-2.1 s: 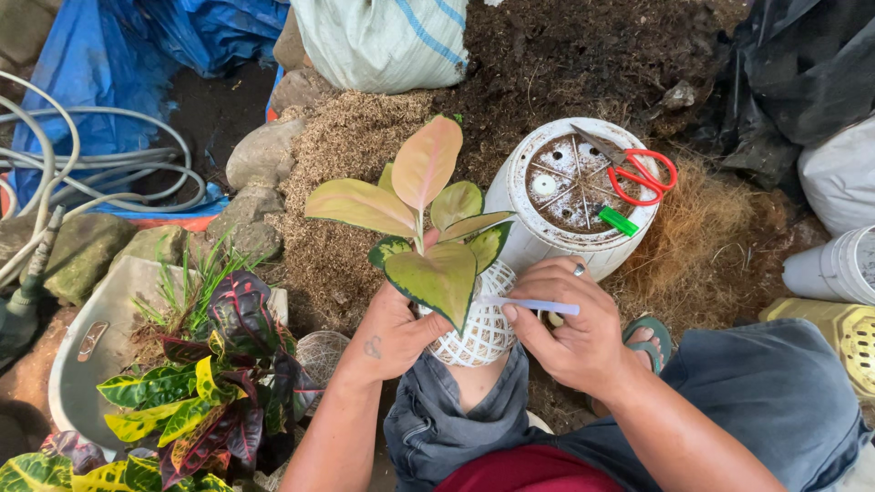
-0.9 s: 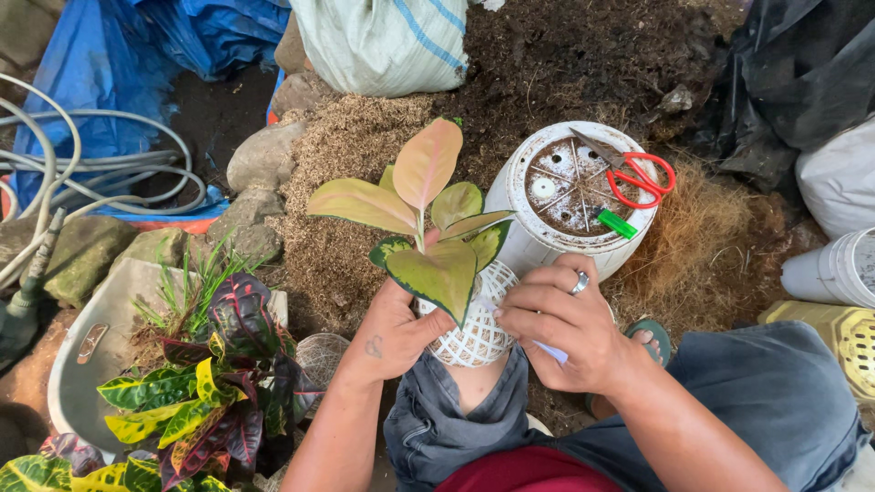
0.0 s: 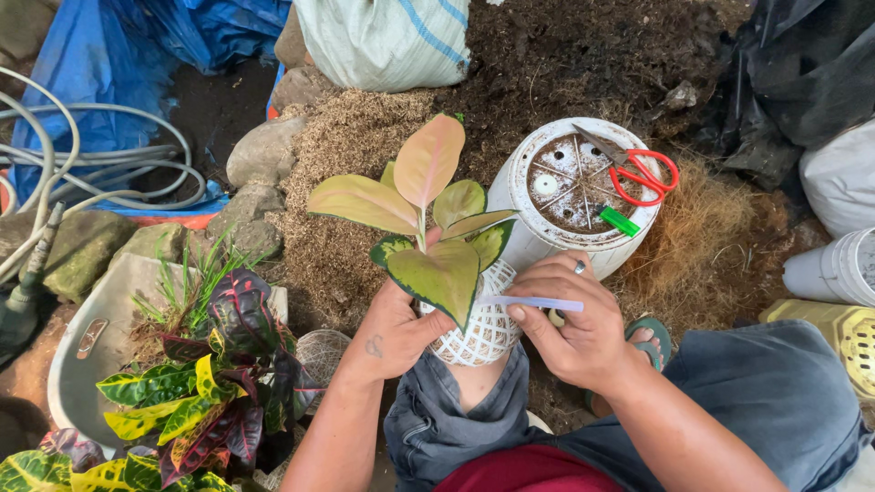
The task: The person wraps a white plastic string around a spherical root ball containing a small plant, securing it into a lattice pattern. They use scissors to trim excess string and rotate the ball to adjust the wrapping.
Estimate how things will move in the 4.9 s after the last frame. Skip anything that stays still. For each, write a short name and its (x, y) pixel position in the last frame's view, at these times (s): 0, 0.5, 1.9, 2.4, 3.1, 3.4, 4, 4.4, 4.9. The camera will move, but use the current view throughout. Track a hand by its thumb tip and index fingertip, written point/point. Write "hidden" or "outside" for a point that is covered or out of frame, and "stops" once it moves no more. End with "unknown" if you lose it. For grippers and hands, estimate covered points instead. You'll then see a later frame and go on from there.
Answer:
plant with white string-wrapped root ball: (470, 314) (472, 310) (630, 172) (633, 147) (634, 156) (642, 156) (650, 153) (642, 152) (635, 147)
thin lavender pen-like tool: (536, 302) (552, 341) (731, 156) (740, 122) (734, 127) (744, 127) (757, 127) (754, 131) (744, 130)
left hand: (460, 318)/(457, 269) (459, 306)/(451, 252) (572, 123)/(631, 120) (571, 106)/(616, 105) (571, 119)/(614, 121) (586, 124)/(624, 119) (588, 123)/(632, 116) (572, 115)/(619, 111) (576, 116)/(616, 108)
right hand: (508, 307)/(513, 295) (534, 301)/(521, 298) (665, 186)/(720, 120) (649, 178)/(723, 94) (679, 165)/(717, 101) (671, 168)/(732, 103) (677, 183)/(749, 100) (696, 174)/(756, 96) (680, 170)/(745, 98)

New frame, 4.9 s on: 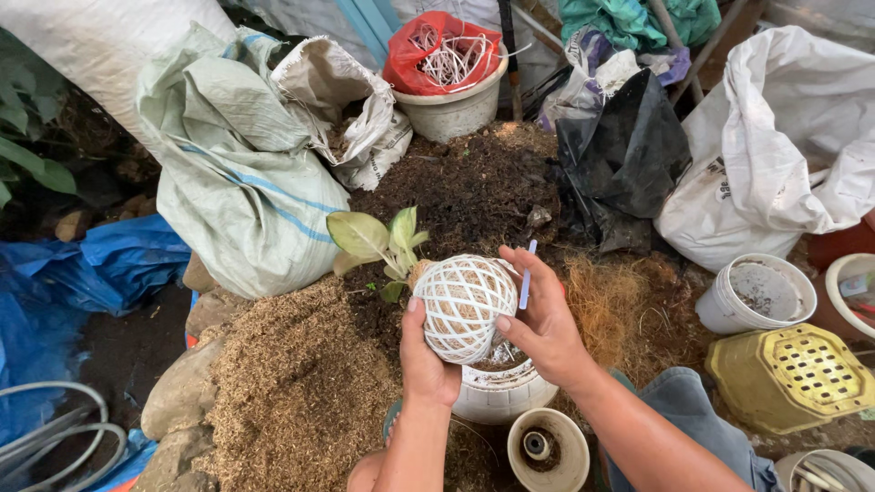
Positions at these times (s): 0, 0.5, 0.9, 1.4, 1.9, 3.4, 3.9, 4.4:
plant with white string-wrapped root ball: (465, 309) (464, 307) (466, 305) (457, 305) (437, 300) stops
thin lavender pen-like tool: (528, 275) (524, 275) (531, 272) (529, 279) (554, 292) (517, 308) (517, 312) (519, 316)
left hand: (410, 301)/(444, 278) (413, 298)/(443, 277) (410, 302)/(441, 272) (390, 293)/(433, 269) (371, 302)/(424, 267) (371, 302)/(424, 270) (371, 300)/(424, 270) (370, 303)/(417, 271)
right hand: (499, 320)/(518, 251) (497, 325)/(514, 253) (501, 327)/(524, 247) (500, 331)/(524, 255) (564, 292)/(542, 270) (511, 316)/(507, 301) (505, 318)/(500, 308) (511, 324)/(507, 315)

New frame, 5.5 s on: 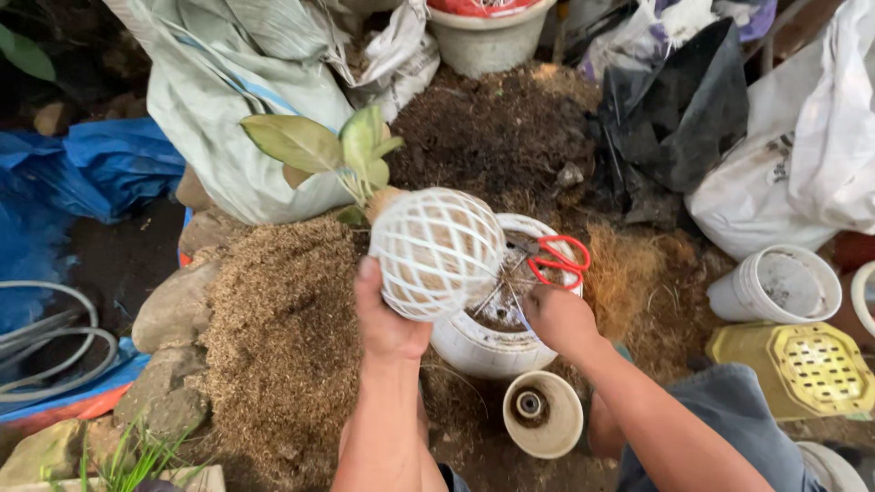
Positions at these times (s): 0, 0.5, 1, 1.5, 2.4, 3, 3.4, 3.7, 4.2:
plant with white string-wrapped root ball: (436, 253) (541, 271) (528, 298) (541, 290) (543, 300) (539, 302) (540, 299) stops
left hand: (366, 259)/(408, 216) (494, 275)/(477, 207) (471, 262)/(500, 244) (464, 283)/(491, 251) (489, 266)/(514, 253) (496, 270)/(507, 259) (497, 261)/(519, 255) (496, 263)/(519, 254) (470, 254)/(518, 251)
right hand: (521, 300)/(528, 300) (618, 249)/(556, 228) (617, 260)/(572, 241) (613, 252)/(569, 232) (591, 252)/(565, 229) (609, 239)/(557, 237) (592, 242)/(548, 241) (590, 235)/(547, 238) (598, 243)/(551, 241)

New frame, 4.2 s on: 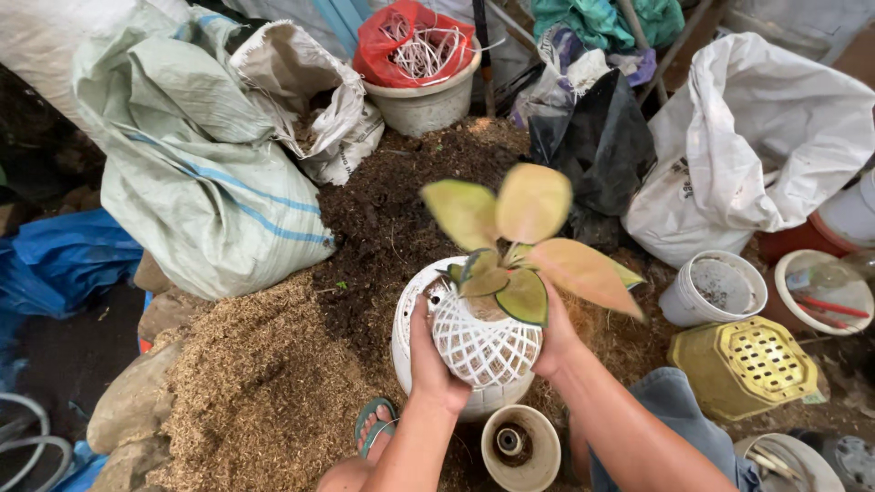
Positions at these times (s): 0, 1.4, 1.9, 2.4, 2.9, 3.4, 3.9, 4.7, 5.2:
left hand: (420, 301)/(465, 292) (415, 310)/(449, 287) (405, 304)/(445, 290) (427, 325)/(439, 306) (423, 317)/(440, 300) (421, 306)/(443, 293) (407, 296)/(446, 284) (429, 290)/(452, 281) (424, 276)/(451, 265)
right hand: (533, 274)/(493, 279) (481, 344)/(481, 269) (480, 349)/(473, 289) (535, 306)/(510, 288) (551, 281)/(502, 274) (539, 279)/(496, 281) (528, 299)/(510, 282) (531, 292)/(508, 295) (524, 276)/(503, 269)

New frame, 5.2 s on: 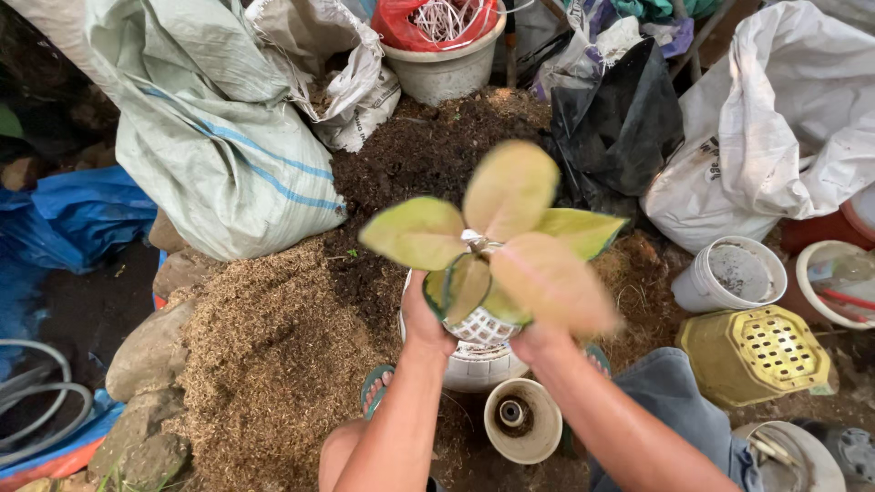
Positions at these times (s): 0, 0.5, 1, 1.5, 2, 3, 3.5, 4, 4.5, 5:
plant with white string-wrapped root ball: (485, 298) (498, 275) (485, 288) (472, 306) (471, 307) (489, 293) (484, 299) (482, 297) (485, 298) (487, 289)
left hand: (430, 256)/(457, 246) (521, 307)/(476, 242) (440, 271)/(440, 243) (403, 257)/(437, 243) (415, 263)/(458, 255) (444, 273)/(469, 257) (436, 272)/(459, 267) (437, 281)/(451, 269) (451, 288)/(455, 270) (438, 282)/(465, 269)
right hand: (532, 258)/(510, 251) (543, 262)/(529, 244) (528, 258)/(514, 237) (522, 268)/(506, 247) (470, 329)/(479, 264) (482, 309)/(496, 244) (492, 274)/(498, 241) (500, 280)/(506, 244) (503, 289)/(511, 243) (521, 276)/(516, 248)

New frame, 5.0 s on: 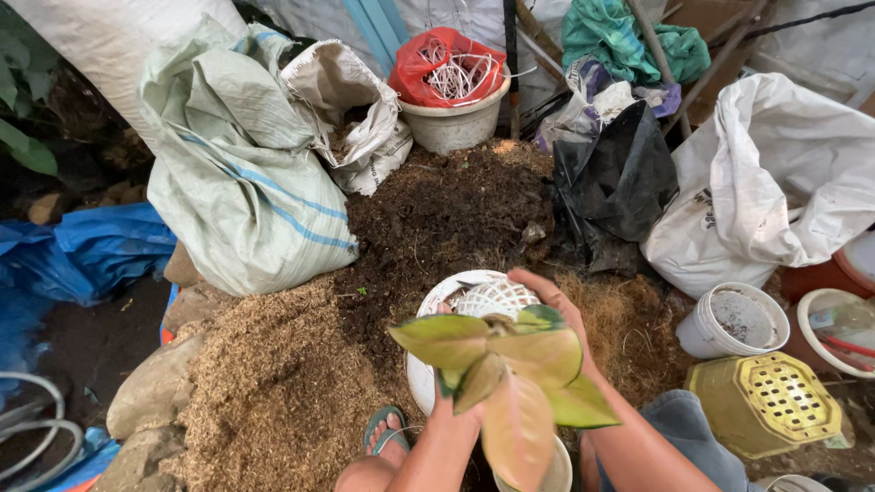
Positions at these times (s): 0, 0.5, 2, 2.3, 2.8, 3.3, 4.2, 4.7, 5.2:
plant with white string-wrapped root ball: (495, 323) (502, 338) (506, 335) (510, 303) (500, 308) (502, 311) (508, 316) (498, 323) (492, 340)
left hand: (448, 314)/(474, 302) (455, 315)/(473, 302) (456, 312)/(486, 304) (484, 320)/(457, 283) (516, 344)/(452, 277) (507, 349)/(450, 282) (492, 375)/(436, 304) (412, 337)/(442, 287) (427, 318)/(465, 296)
right hand: (527, 311)/(523, 284) (530, 323)/(517, 299) (542, 294)/(526, 277) (561, 264)/(505, 277) (548, 292)/(521, 272) (558, 305)/(526, 273) (563, 341)/(544, 272) (492, 385)/(555, 284) (563, 346)/(527, 301)

